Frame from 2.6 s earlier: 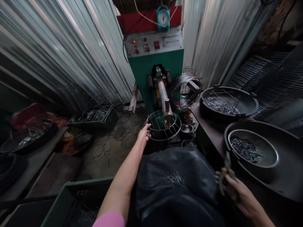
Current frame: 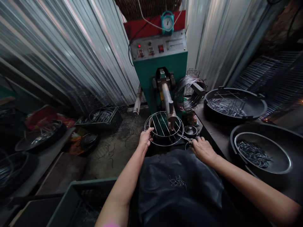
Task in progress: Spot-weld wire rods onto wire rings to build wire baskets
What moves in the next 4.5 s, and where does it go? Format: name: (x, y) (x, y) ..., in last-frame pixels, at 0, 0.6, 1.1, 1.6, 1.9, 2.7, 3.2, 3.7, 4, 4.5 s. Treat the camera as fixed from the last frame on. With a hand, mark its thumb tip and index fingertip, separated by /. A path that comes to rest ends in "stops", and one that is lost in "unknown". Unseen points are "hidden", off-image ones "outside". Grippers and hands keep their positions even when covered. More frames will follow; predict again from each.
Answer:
metal pliers: (187, 139) (187, 141) (184, 137) (183, 135) (194, 144) outside outside outside hidden hidden
left hand: (154, 128)/(149, 132) (154, 128)/(150, 131) (151, 130)/(146, 134) (151, 129)/(147, 134) (151, 129)/(147, 133) (141, 152)/(142, 155) (141, 156)/(143, 158) (140, 158)/(143, 158) (139, 158)/(142, 157) (140, 156)/(143, 155)
right hand: (192, 146)/(194, 144) (193, 147)/(193, 146) (189, 143)/(191, 144) (188, 141)/(190, 141) (196, 152)/(197, 151) (279, 221)/outside outside (301, 187)/(283, 172) (191, 174)/(190, 173) (182, 181)/(181, 178)

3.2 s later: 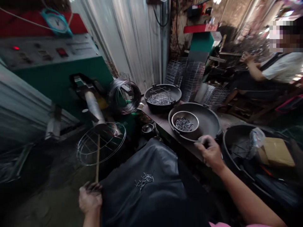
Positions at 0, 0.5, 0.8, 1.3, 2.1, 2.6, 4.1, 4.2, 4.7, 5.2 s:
round wire basket: (101, 144) (101, 144) (101, 144) (101, 144) (101, 144) (101, 144) (102, 138) (101, 139) (95, 142) (93, 137)
metal pliers: (211, 161) (203, 160) hidden hidden hidden hidden hidden hidden hidden hidden
short bent wire rod: hidden hidden hidden hidden hidden (145, 163) hidden hidden hidden (111, 142)
left hand: (84, 186)/(89, 185) (80, 189)/(87, 187) (78, 190)/(86, 185) (81, 187)/(88, 183) (84, 186)/(88, 183) (86, 184)/(89, 183) (80, 145)/(81, 149) (84, 146)/(83, 149) (82, 148)/(76, 156) (85, 143)/(80, 152)
right hand: (197, 144)/(203, 147) (179, 132)/(175, 128) (146, 164)/(146, 165) (143, 175)/(143, 174) (142, 173)/(145, 175) (147, 165)/(148, 167) (156, 149)/(158, 147) (155, 150)/(158, 148) (155, 149)/(157, 149) (108, 143)/(111, 143)

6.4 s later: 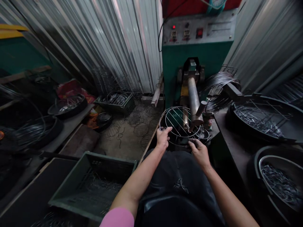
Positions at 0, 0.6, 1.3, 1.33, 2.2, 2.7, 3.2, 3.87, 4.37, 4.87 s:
left hand: (172, 126)/(164, 128) (175, 123)/(169, 124) (175, 122)/(169, 125) (175, 122)/(169, 125) (173, 122)/(166, 125) (171, 126)/(165, 129) (174, 125)/(166, 127) stops
right hand: (189, 141)/(188, 141) (190, 138)/(189, 138) (191, 136)/(190, 137) (190, 136)/(190, 137) (205, 166)/(203, 164) (207, 166)/(207, 165) (191, 141)/(190, 141) (191, 139)/(189, 139) (195, 140)/(193, 139) (210, 171)/(206, 166)

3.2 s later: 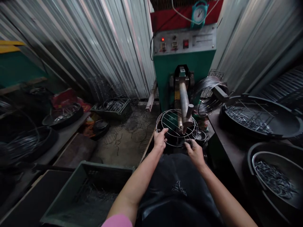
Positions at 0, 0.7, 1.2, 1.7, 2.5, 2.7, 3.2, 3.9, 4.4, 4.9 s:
right hand: (184, 142)/(184, 142) (184, 139)/(183, 140) (189, 140)/(187, 139) (206, 171)/(203, 166) (202, 165)/(199, 160) (206, 172)/(204, 166) (203, 171)/(204, 170) (205, 171)/(207, 173) (204, 173)/(201, 173) (201, 197)/(201, 203)

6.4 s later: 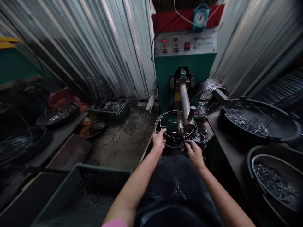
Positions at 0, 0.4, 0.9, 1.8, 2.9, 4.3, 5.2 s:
left hand: (166, 128)/(159, 132) (166, 127)/(159, 132) (166, 129)/(161, 134) (161, 126)/(158, 131) (164, 129)/(159, 131) (163, 129)/(159, 135) (152, 155)/(150, 153)
right hand: (185, 142)/(184, 143) (185, 142)/(184, 141) (189, 142)/(187, 140) (197, 154)/(193, 148) (185, 143)/(183, 142) (192, 147)/(191, 142) (184, 192)/(184, 192)

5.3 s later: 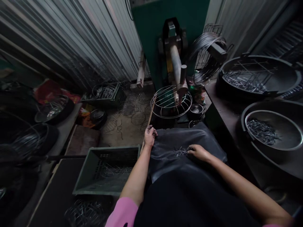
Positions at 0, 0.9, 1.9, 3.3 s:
short bent wire rod: (188, 149) (198, 146) (188, 145) (195, 140)
left hand: (153, 128)/(151, 127) (155, 127)/(152, 125) (189, 146)/(189, 141) (187, 143)/(185, 140)
right hand: (189, 151)/(188, 152) (198, 148)/(197, 148) (188, 151)/(184, 145) (193, 143)/(190, 142)

